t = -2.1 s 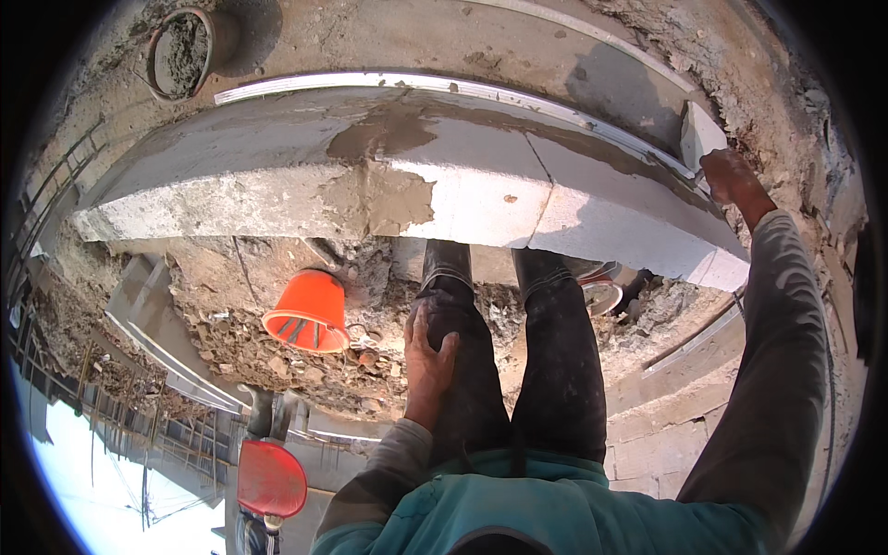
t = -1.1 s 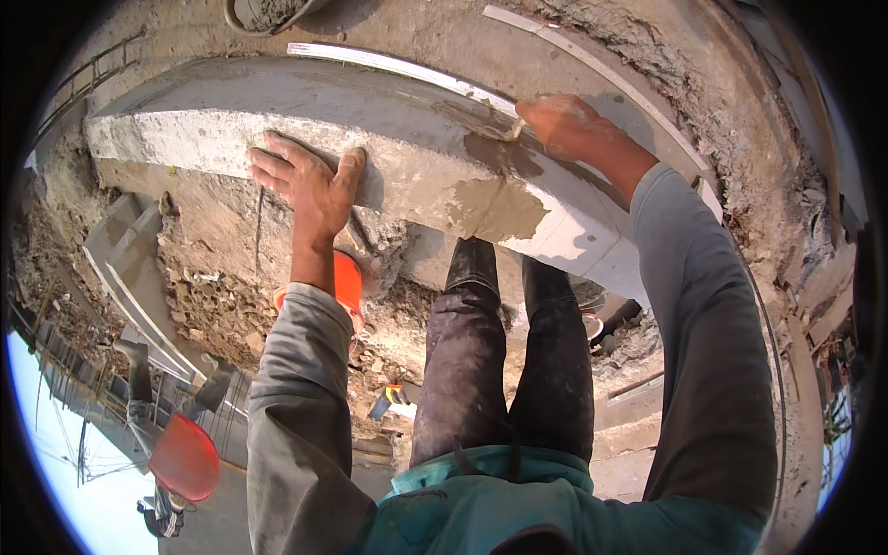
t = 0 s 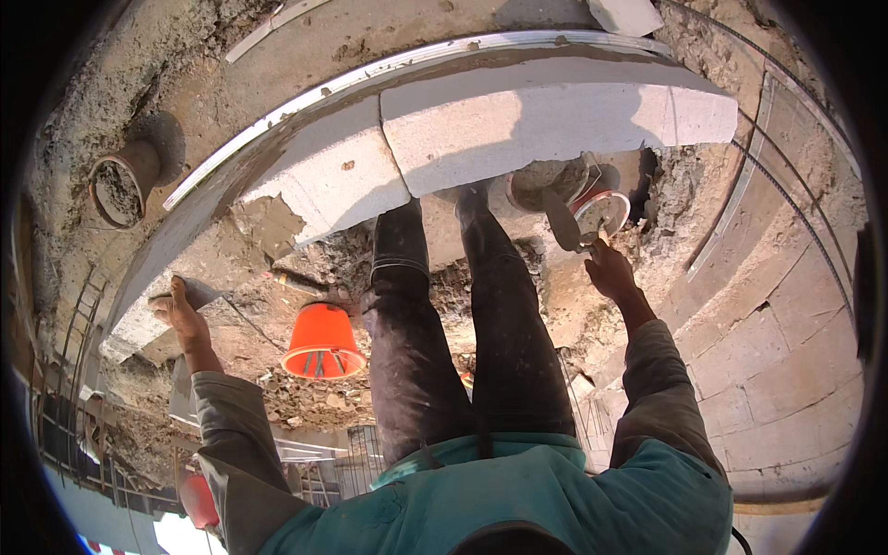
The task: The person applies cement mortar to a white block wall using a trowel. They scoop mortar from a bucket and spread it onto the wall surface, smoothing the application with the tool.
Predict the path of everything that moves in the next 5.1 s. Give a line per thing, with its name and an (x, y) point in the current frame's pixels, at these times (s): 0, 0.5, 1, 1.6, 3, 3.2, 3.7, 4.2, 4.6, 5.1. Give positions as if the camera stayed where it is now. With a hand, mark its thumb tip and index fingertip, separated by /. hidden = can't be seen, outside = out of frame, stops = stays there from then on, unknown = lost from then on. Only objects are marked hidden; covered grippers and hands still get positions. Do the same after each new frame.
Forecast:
steel trowel with wooden handle: (566, 229) (545, 217) (382, 101) (303, 108) (315, 95) (342, 103) (342, 120) (568, 257) (530, 186) (516, 178)
left hand: (171, 278)/(154, 296) (143, 285)/(150, 281) (197, 250)/(166, 287) (217, 246)/(179, 281) (210, 260)/(175, 293) (209, 257)/(173, 289) (210, 251)/(173, 283) (179, 248)/(142, 274) (468, 175)/(452, 85) (665, 127)/(695, 104)
right hand: (588, 258)/(591, 240) (561, 239)/(559, 226) (457, 99)/(437, 70) (311, 69)/(310, 72) (341, 61)/(328, 63) (370, 63)/(349, 65) (400, 76)/(371, 62) (566, 294)/(577, 284) (538, 214)/(540, 209) (509, 217)/(511, 205)

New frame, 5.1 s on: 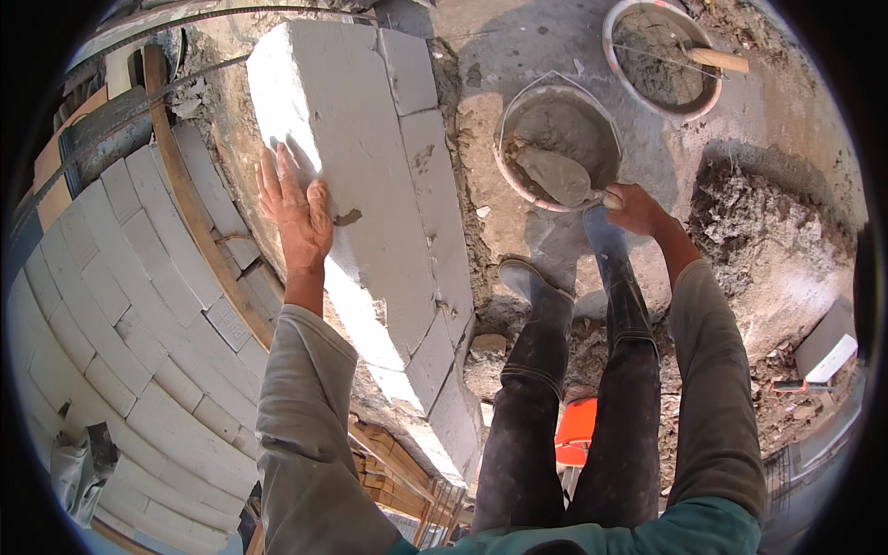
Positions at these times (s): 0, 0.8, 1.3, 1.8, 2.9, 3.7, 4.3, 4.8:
steel trowel with wooden handle: (568, 185) (406, 131) (404, 98) (504, 225) (417, 146) (419, 149) (575, 172) (542, 203)
left hand: (325, 178)/(288, 143) (315, 155)/(284, 118) (318, 157)/(289, 117) (314, 157)/(283, 119) (319, 150)/(291, 113) (318, 153)/(288, 116) (319, 150)/(291, 113) (312, 150)/(286, 116)
right hand: (611, 216)/(609, 198) (442, 161)/(450, 136) (437, 132)/(442, 106) (522, 240)/(531, 215) (450, 197)/(457, 182) (450, 180)/(459, 152) (595, 210)/(605, 194) (567, 248)/(565, 228)

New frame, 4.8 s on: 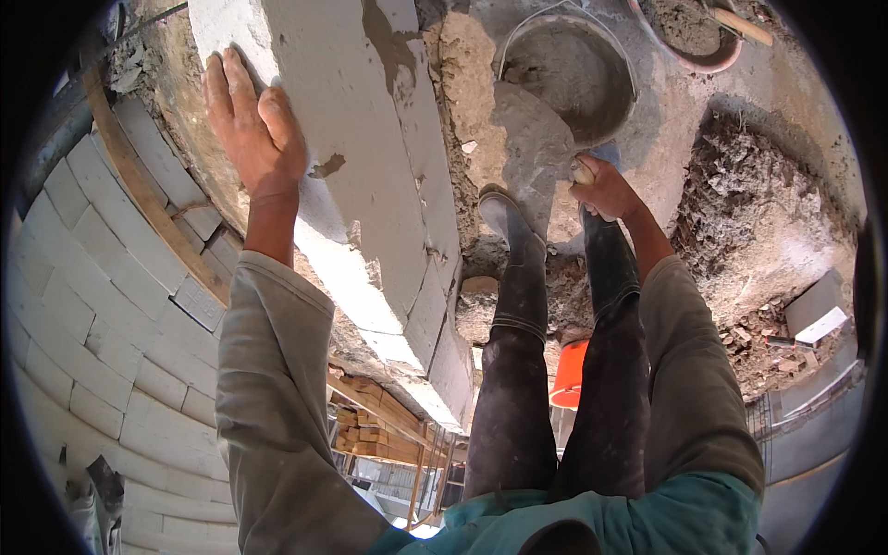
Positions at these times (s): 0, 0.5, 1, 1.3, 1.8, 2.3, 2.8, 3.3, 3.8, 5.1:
steel trowel with wooden handle: (541, 139) (461, 189) (435, 242) (439, 240) (404, 48) (504, 255) (558, 102) (509, 247) (451, 298) (421, 218)
left hand: (273, 86)/(237, 49) (311, 181)/(270, 143) unknown
right hand: (571, 188)/(566, 166) (478, 235)/(484, 204) (463, 283)/(469, 263) (455, 284)/(460, 272) (446, 122)/(449, 108) (523, 304)/(526, 267) (613, 123)/(599, 101) (548, 288)/(551, 265) (462, 334)/(469, 319) (449, 283)/(452, 263)

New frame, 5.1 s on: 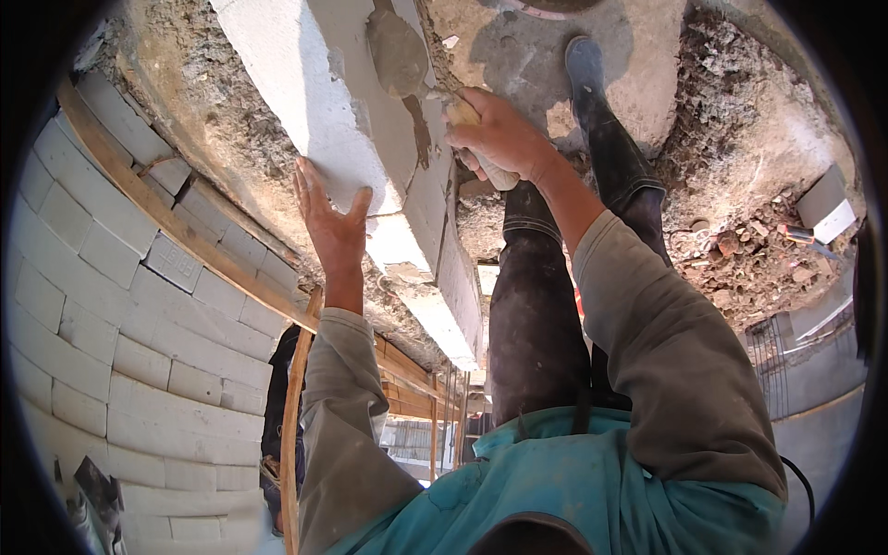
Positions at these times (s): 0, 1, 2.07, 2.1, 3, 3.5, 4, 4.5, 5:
steel trowel with wooden handle: (413, 76) (428, 38) outside outside (410, 68) (416, 100) (390, 101) (409, 108) (441, 151)
right hand: (453, 142)/(453, 127) (462, 97)/(462, 91) outside outside (453, 52)/(449, 44) (456, 78)/(451, 69) (440, 72)/(437, 57) (451, 80)/(440, 74) (464, 133)/(447, 121)

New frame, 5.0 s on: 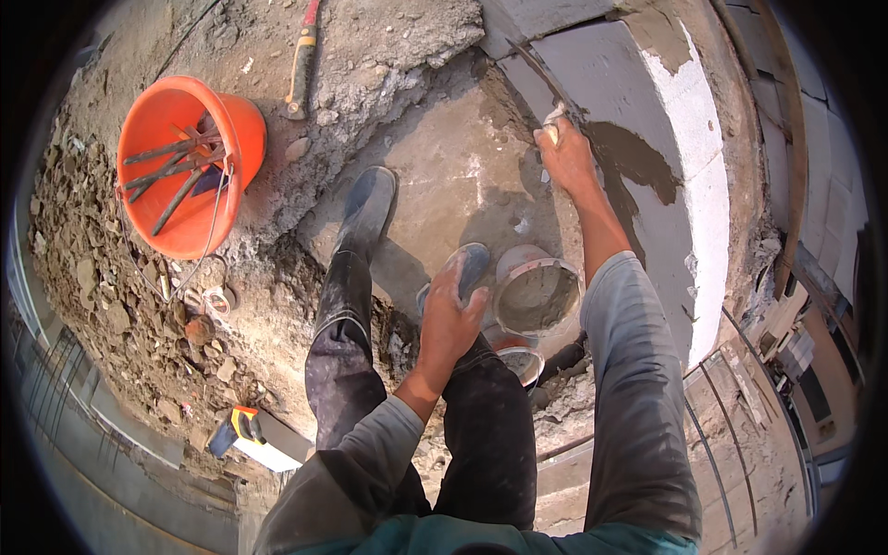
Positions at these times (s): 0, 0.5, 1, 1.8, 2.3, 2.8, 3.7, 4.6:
steel trowel with wooden handle: (547, 97) (598, 165) (528, 314) (544, 136) (547, 111) (525, 100) (584, 120) (608, 167)
left hand: (479, 293)/(462, 256) (456, 281)/(437, 251) (454, 301)/(440, 275) (452, 285)/(437, 262) (452, 268)/(437, 247) (452, 271)/(439, 250) (456, 267)/(441, 245) (465, 278)/(454, 257)
right hand: (542, 140)/(554, 136) (562, 207)/(569, 204) (521, 332)/(528, 321) (537, 181)/(538, 176) (524, 147)/(531, 152) (515, 130)/(520, 137) (557, 151)/(556, 155) (576, 200)/(575, 204)

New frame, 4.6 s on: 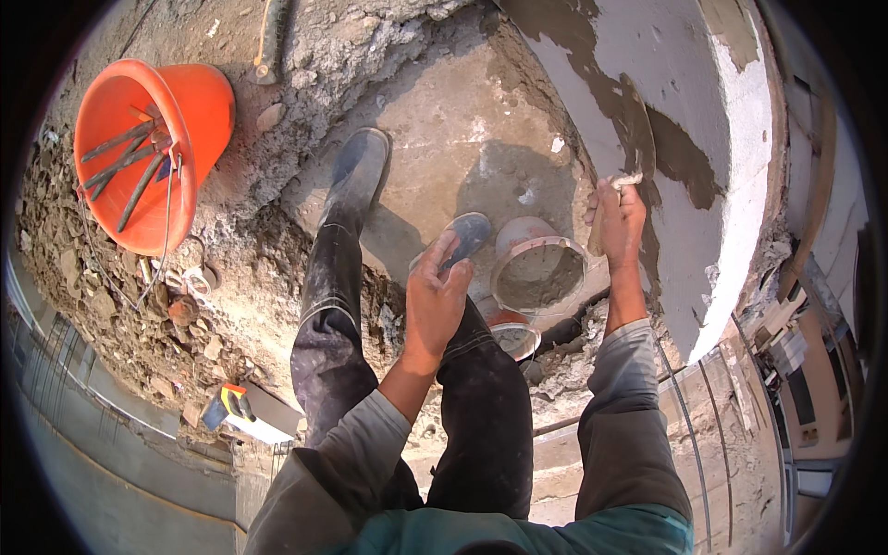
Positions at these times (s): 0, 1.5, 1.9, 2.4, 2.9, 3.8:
steel trowel with wooden handle: (637, 150) (633, 141) (632, 284) (513, 281) (518, 279) (673, 101)
left hand: (466, 263)/(455, 235) (460, 251)/(450, 222) (465, 258)/(455, 230) (464, 280)/(454, 256) (460, 293)/(452, 268) (468, 242)/(457, 213)
right hand: (598, 182)/(595, 186) (614, 168)/(615, 188) (617, 315)/(618, 324) (515, 304)/(525, 296) (509, 301)/(514, 296) (648, 156)/(644, 161)

